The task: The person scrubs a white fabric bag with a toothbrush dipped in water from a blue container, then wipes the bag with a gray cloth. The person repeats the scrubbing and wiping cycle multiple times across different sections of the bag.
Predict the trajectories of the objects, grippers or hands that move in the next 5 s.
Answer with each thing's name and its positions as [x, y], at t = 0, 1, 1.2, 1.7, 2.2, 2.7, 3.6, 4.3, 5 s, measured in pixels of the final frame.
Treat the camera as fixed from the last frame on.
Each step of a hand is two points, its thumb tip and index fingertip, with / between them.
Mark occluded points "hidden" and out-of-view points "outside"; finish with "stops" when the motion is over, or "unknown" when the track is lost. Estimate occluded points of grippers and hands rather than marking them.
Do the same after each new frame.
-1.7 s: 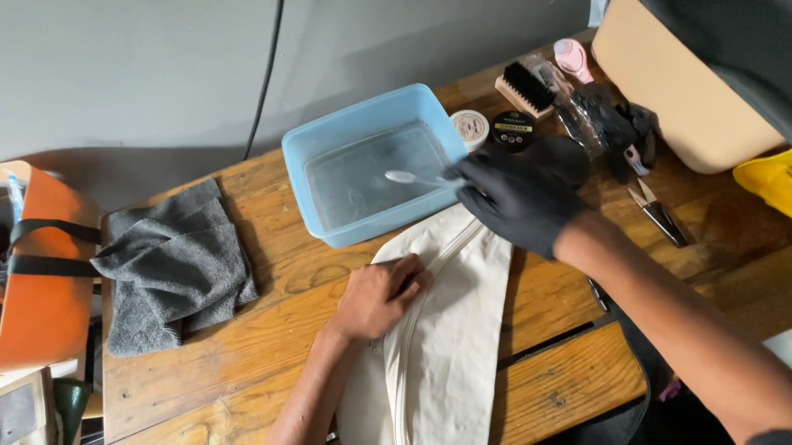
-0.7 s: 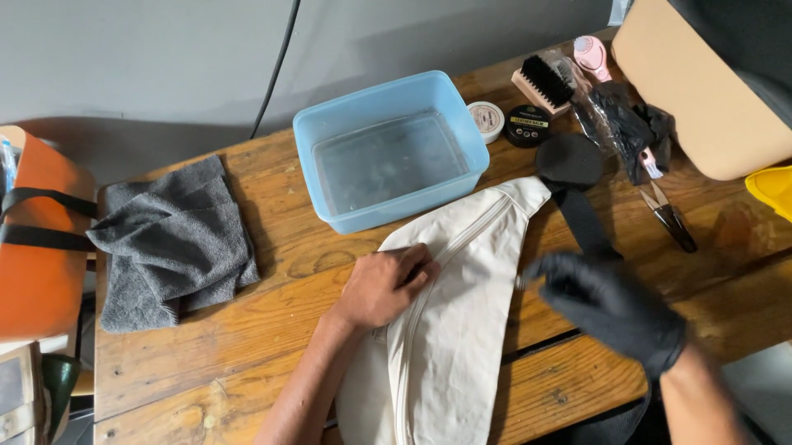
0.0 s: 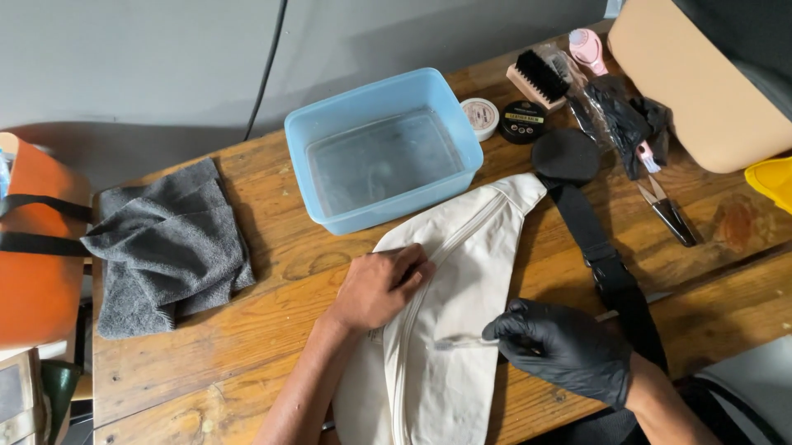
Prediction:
clear toothbrush: [476, 342] [499, 286] [508, 280] [501, 325] [493, 358] [529, 349] [548, 293] [519, 336] [503, 295]
right hand: [501, 341]/[485, 333] [510, 304]/[498, 290] [521, 296]/[507, 280] [530, 340]/[511, 325] [520, 358]/[502, 355] [546, 350]/[529, 347] [578, 311]/[559, 292] [543, 345]/[525, 335] [525, 313]/[505, 293]

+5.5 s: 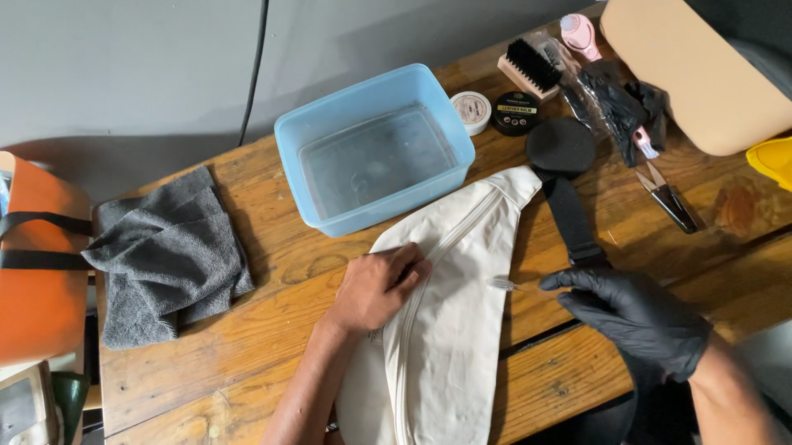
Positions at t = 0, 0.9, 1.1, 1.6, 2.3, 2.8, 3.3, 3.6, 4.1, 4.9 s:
clear toothbrush: [532, 287] [533, 343] [541, 298] [537, 293] [521, 325] [535, 272] [520, 332] [517, 335] [503, 339] [501, 278]
right hand: [564, 303]/[543, 286] [555, 347]/[531, 339] [567, 315]/[545, 295] [570, 310]/[542, 288] [549, 323]/[519, 317] [565, 280]/[542, 260] [544, 332]/[521, 325] [542, 337]/[517, 332] [523, 334]/[503, 337] [527, 287]/[505, 273]

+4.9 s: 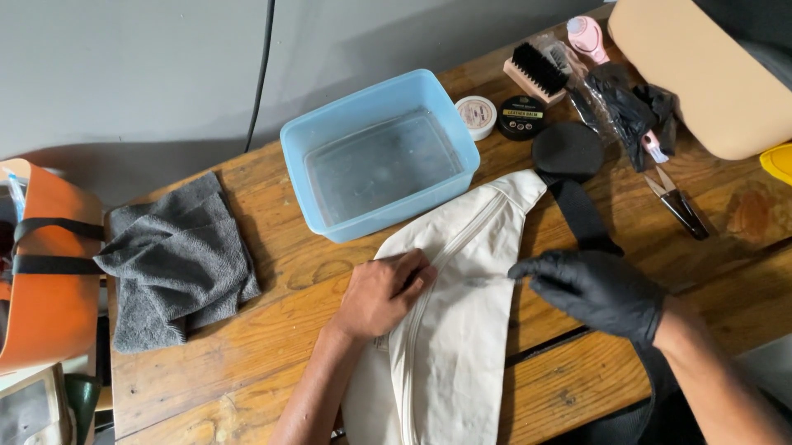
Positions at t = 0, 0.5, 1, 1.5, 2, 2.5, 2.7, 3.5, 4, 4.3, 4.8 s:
clear toothbrush: [505, 278] [478, 351] [490, 284] [489, 281] [469, 338] [500, 253] [500, 296] [534, 236] [531, 255] [527, 277] [535, 257]
right hand: [531, 288]/[509, 273] [502, 345]/[482, 336] [514, 293]/[490, 284] [512, 295]/[499, 281] [495, 332]/[475, 323] [536, 260]/[516, 241] [524, 299]/[500, 287] [557, 253]/[535, 235] [560, 266]/[531, 255] [552, 285]/[526, 275] [566, 272]/[535, 255]

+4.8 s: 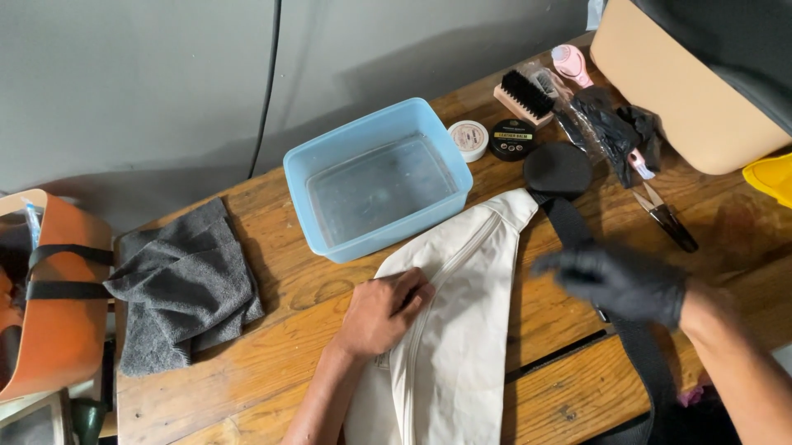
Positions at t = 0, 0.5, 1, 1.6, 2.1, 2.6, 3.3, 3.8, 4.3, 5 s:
clear toothbrush: [530, 272] [530, 238] [498, 314] [533, 283] [557, 263] [536, 178] [509, 203] [512, 203] [508, 210] [509, 213]
gray cloth: [183, 287] [183, 287] [183, 287] [183, 287] [223, 350] [507, 278] [444, 416] [493, 299] [399, 420] [410, 409]
left hand: [428, 291]/[412, 301] [428, 290]/[408, 300] [428, 292]/[412, 300] [207, 283]/[136, 262] [229, 359]/[183, 323] [504, 277]/[527, 251] [433, 439]/[446, 406] [504, 276]/[515, 260] [399, 418]/[426, 386] [440, 377]/[439, 375]
right hand: [560, 286]/[530, 270] [557, 253]/[534, 238] [529, 321]/[507, 303] [560, 310]/[550, 281] [579, 300]/[575, 273] [529, 218]/[531, 197] [518, 226]/[512, 209] [516, 221]/[515, 205] [523, 233]/[513, 208] [525, 233]/[515, 207]

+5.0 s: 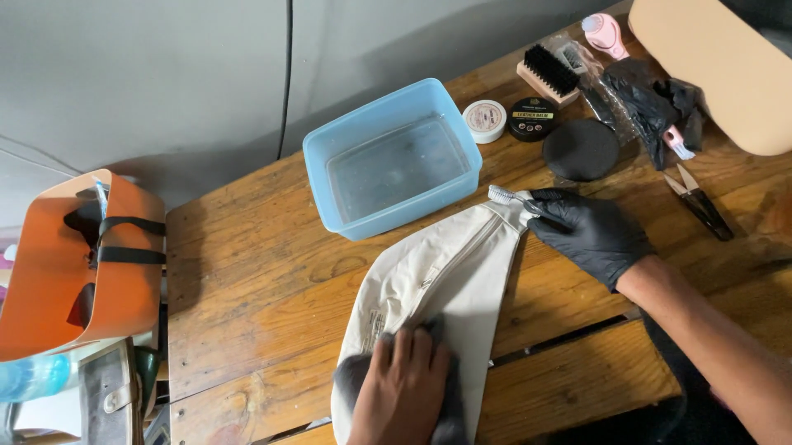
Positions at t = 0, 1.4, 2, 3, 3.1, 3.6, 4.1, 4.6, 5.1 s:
clear toothbrush: [520, 203] [528, 203] [529, 203] [429, 261] [426, 257] [435, 246] [427, 284] [427, 277] [407, 155]
gray cloth: [406, 389] [497, 317] [312, 349] [247, 295] stops
white fabric bag: [427, 321] [432, 330] [445, 332] [444, 311] [446, 311] [446, 308] [446, 308] [454, 310] [453, 317]
left hand: [435, 362]/[435, 360] [518, 289]/[525, 279] [290, 363]/[304, 320] [421, 337]/[395, 345] [419, 344]/[399, 352] [434, 341]/[403, 342] [411, 334]/[400, 329] [416, 321]/[415, 331] [416, 336]/[399, 338]
right hand: [535, 224]/[527, 197] [542, 227]/[534, 198] [542, 225]/[538, 204] [450, 264]/[444, 251] [446, 261]/[450, 248] [453, 251]/[438, 236] [438, 268]/[443, 260] [445, 266]/[447, 257] [415, 161]/[427, 156]

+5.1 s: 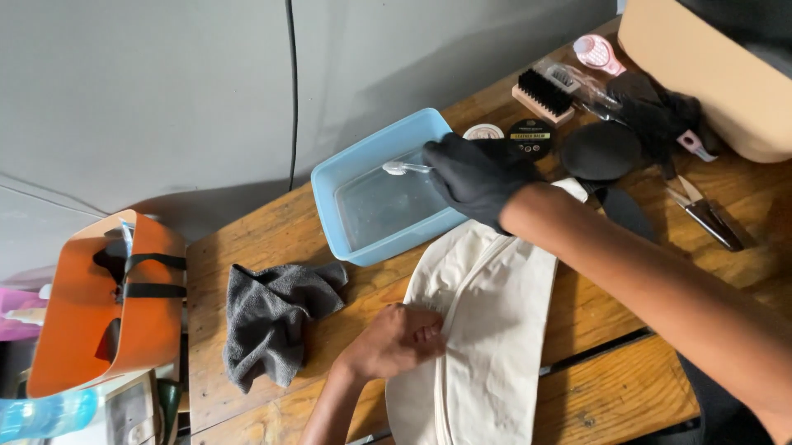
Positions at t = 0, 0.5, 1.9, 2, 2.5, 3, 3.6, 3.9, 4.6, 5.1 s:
clear toothbrush: [418, 168] [416, 176] [519, 279] [519, 277] [522, 278] [510, 298] [539, 255] [539, 251] [536, 258] [566, 227]
white fabric bag: [473, 325] [467, 322] [471, 310] stops
left hand: [437, 345]/[420, 348] [441, 339]/[431, 345] [446, 317]/[437, 330] [444, 317]/[436, 328] [444, 317]/[430, 332] [444, 320]/[428, 333] [443, 321]/[427, 334] [442, 321]/[440, 327] [443, 320]/[426, 337] [441, 318]/[424, 335]
right hand: [426, 173]/[438, 168] [397, 181]/[426, 171] [544, 302]/[538, 279] [543, 307]/[538, 283] [544, 305]/[538, 282] [527, 318]/[515, 302] [558, 272]/[555, 252] [560, 273]/[558, 254] [554, 286]/[548, 267] [585, 245]/[585, 230]

